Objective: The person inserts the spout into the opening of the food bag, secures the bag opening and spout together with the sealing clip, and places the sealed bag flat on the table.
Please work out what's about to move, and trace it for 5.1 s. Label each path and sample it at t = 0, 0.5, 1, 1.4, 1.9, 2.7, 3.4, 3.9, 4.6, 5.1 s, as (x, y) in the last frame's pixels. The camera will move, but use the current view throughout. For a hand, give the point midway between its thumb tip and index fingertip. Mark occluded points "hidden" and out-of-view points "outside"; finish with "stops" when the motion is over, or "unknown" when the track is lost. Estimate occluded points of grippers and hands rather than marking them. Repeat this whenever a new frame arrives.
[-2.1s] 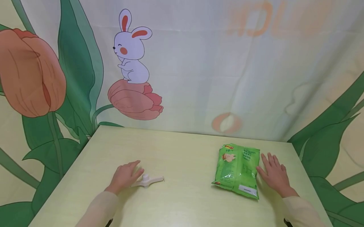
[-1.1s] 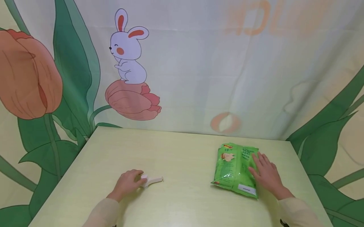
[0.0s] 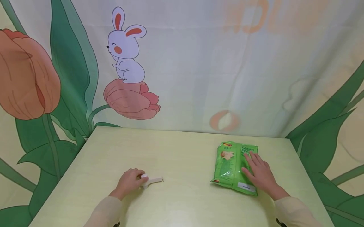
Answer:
white capped spout: (144, 177) (146, 176) (149, 175) (153, 174) (160, 173) (169, 173) (175, 174) (179, 174) stops
pale plastic sealing clip: (149, 182) (151, 181) (154, 180) (158, 179) (165, 178) (174, 178) (181, 179) (185, 180) stops
left hand: (147, 170) (148, 170) (151, 170) (154, 169) (160, 168) (168, 168) (174, 169) (177, 169) (180, 170) (180, 170)
right hand: (232, 156) (231, 157) (227, 158) (223, 160) (217, 162) (207, 166) (199, 169) (195, 172) stops

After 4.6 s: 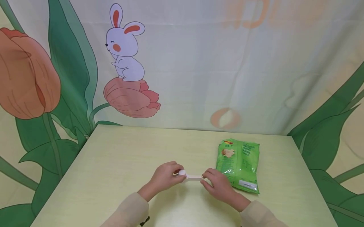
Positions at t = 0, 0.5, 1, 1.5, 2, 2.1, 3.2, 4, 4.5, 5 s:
white capped spout: (182, 173) (182, 174) (182, 174) (181, 175) (180, 177) (179, 177) (176, 185) (177, 187) (178, 188) (178, 189)
pale plastic sealing clip: (188, 178) (188, 179) (187, 179) (186, 181) (185, 182) (184, 183) (181, 191) (181, 192) stops
left hand: (180, 168) (181, 168) (180, 169) (178, 170) (178, 171) (178, 172) (175, 178) (176, 179) stops
right hand: (195, 172) (195, 173) (195, 173) (194, 175) (193, 177) (193, 177) (188, 182) (188, 180) stops

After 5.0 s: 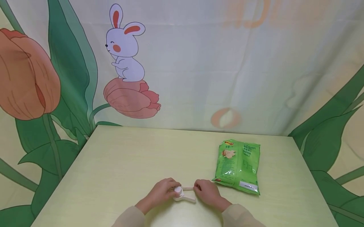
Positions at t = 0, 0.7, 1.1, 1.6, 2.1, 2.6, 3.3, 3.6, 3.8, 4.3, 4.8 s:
white capped spout: (179, 190) (180, 188) (179, 185) (179, 182) stops
left hand: (177, 181) (177, 179) (176, 175) (176, 173) stops
right hand: (189, 180) (189, 179) (190, 175) (192, 170) (199, 158) (207, 147) (217, 140) (220, 140) (221, 140) (221, 143) (220, 146)

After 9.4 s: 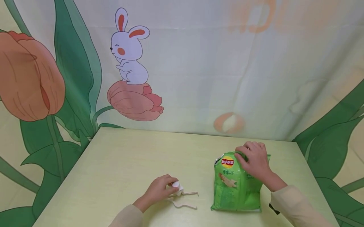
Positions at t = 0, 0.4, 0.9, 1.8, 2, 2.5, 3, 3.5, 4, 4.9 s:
white capped spout: (177, 186) (177, 186) (179, 185) (192, 168) (197, 165) (203, 161) (211, 160) (214, 159) (217, 160) (218, 160)
left hand: (175, 177) (175, 177) (176, 175) (188, 161) (191, 158) (197, 155) (202, 153) (206, 153) (209, 155) (211, 156)
right hand: (225, 148) (227, 147) (228, 148) (226, 152) (225, 152) (225, 152) (225, 152) (225, 152) (225, 153) (219, 154)

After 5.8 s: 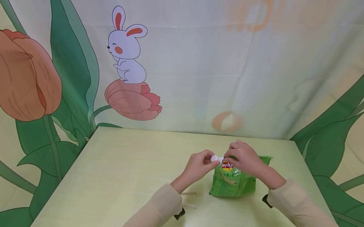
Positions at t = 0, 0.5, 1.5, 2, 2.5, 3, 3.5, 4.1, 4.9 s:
left hand: (210, 156) (210, 154) (210, 154) (210, 155) (210, 155) (210, 155) (195, 157) (186, 169) (177, 187)

